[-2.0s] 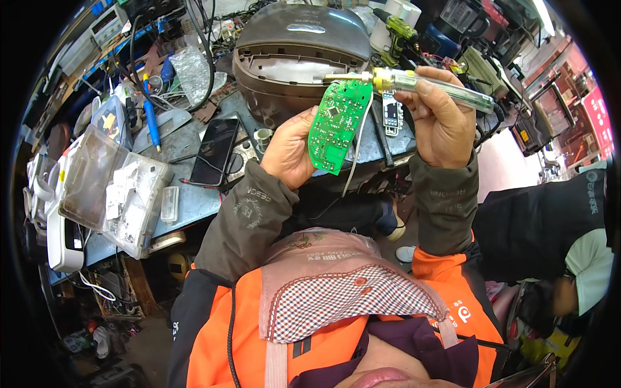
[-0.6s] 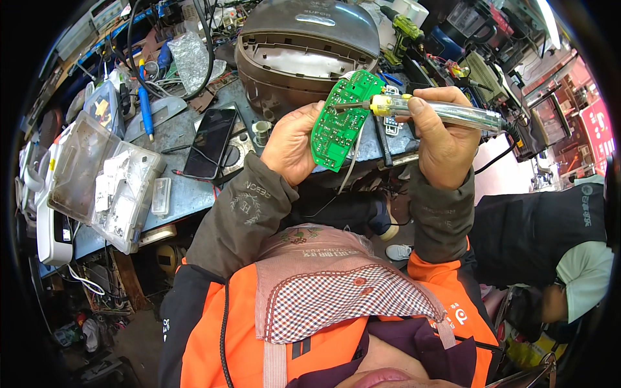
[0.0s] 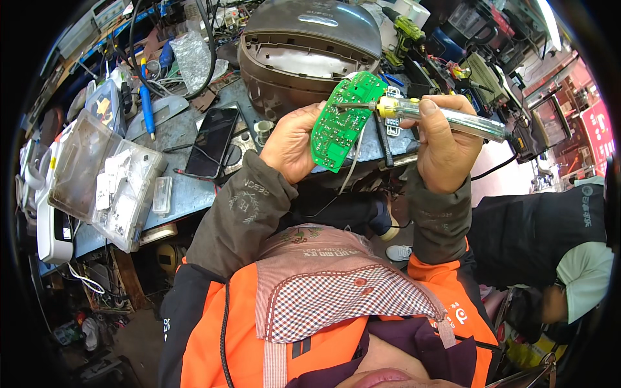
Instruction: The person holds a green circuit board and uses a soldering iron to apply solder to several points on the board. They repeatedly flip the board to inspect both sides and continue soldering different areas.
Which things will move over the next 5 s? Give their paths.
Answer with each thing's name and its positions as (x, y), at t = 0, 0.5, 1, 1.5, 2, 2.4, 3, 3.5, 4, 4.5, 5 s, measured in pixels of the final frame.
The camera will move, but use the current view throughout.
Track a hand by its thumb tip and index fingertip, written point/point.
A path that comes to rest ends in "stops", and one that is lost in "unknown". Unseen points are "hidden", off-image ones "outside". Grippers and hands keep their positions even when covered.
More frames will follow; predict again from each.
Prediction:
green circuit board: (344, 120) (345, 120) (343, 120) (342, 119) (342, 120) (343, 121) (333, 115) stops
soldering iron with clear handle and yellow collar: (423, 112) (421, 110) (418, 110) (418, 113) (419, 115) (423, 122) (441, 171) (425, 200) (421, 205) (419, 204) (435, 196)
black multimeter probe with lead: (179, 147) (179, 147) (179, 147) (179, 147) (179, 147) (179, 147) (179, 147) (179, 147) (179, 147) (162, 151) (138, 157)
left hand: (327, 104)/(349, 102) (327, 105)/(347, 103) (319, 102)/(343, 103) (315, 101)/(334, 104) (315, 101)/(335, 105) (313, 106)/(331, 110) (289, 144)/(290, 142) (263, 213)/(263, 207) (189, 189)/(188, 179) (166, 159)/(171, 141) (146, 150)/(138, 141)
right hand: (423, 104)/(422, 100) (422, 99)/(421, 98) (412, 100)/(416, 98) (412, 104)/(418, 101) (419, 106)/(421, 103) (438, 116)/(435, 114) (464, 181)/(455, 175) (445, 207)/(439, 200) (442, 214)/(435, 206) (435, 212)/(433, 202) (447, 212)/(447, 197)

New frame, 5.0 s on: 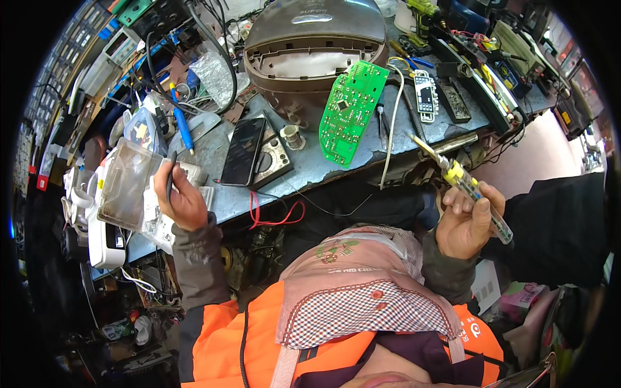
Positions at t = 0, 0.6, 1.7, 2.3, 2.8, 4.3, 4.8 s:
soldering iron with clear handle and yellow collar: (468, 186) (416, 179) (402, 175) stops
black multimeter probe with lead: (171, 177) (280, 124) (287, 131) (292, 128) (295, 127) (305, 140) (302, 136)
left hand: (180, 169)/(171, 161) (290, 115)/(293, 109) (303, 122)/(301, 114) (309, 120)/(308, 112) (313, 118)/(312, 111) (321, 133)/(315, 120) (319, 128)/(315, 116)
right hand: (481, 204)/(482, 185) (401, 187)/(432, 176) (383, 175)/(415, 169) (380, 170)/(410, 163) (384, 170)/(410, 164) (384, 177)/(412, 170) unknown

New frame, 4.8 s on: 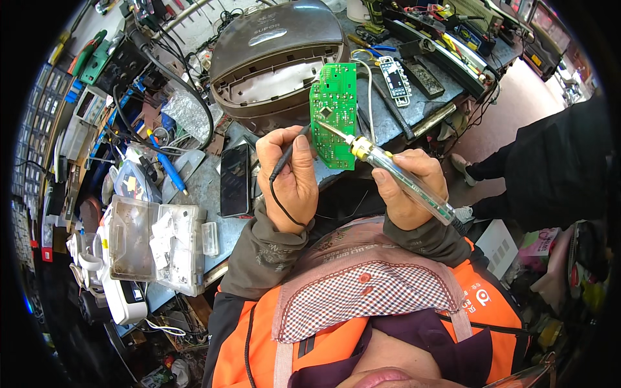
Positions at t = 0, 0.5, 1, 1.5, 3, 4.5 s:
soldering iron with clear handle and yellow collar: (390, 167) (388, 167) (388, 167) (393, 169) (392, 166) (512, 138)
black multimeter probe with lead: (287, 155) (286, 153) (285, 153) (300, 153) (294, 152) (260, 168)
left hand: (302, 143)/(295, 132) (300, 141)/(293, 132) (304, 138)/(296, 131) (314, 140)/(306, 130) (308, 139)/(305, 128) (269, 161)/(259, 140)

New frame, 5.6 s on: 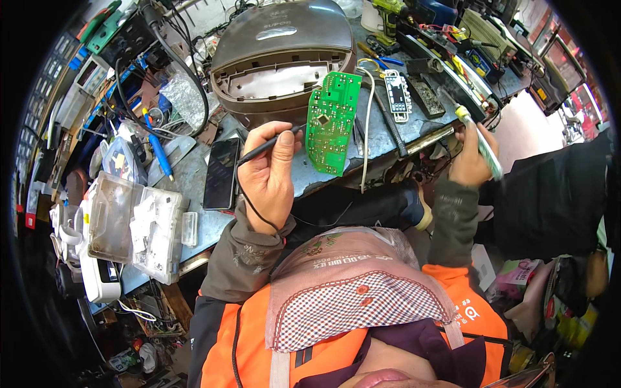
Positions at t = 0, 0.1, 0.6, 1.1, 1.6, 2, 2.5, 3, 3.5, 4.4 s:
soldering iron with clear handle and yellow collar: (474, 131) (463, 151) (378, 187) (384, 177) (386, 176) (384, 173) (383, 172) (379, 170) (379, 172) (390, 177)
black multimeter probe with lead: (267, 146) (264, 142) (270, 143) (267, 147) (263, 141) (272, 149) (275, 151) (277, 153) stops
left hand: (287, 137)/(288, 126) (287, 132)/(291, 124) (292, 133)/(295, 124) (289, 135)/(293, 126) (280, 130)/(287, 123) (294, 138)/(297, 127) (296, 138)/(297, 127) (299, 139)/(296, 130) (301, 138)/(299, 130) (305, 139)/(300, 134)
right hand: (468, 126)/(474, 125) (460, 148)/(471, 144) (359, 190)/(389, 178) (370, 180)/(396, 168) (375, 179)/(398, 168) (374, 177)/(396, 166) (373, 176)/(393, 164) (369, 174)/(390, 161) (368, 174)/(389, 162) (380, 183)/(405, 172)

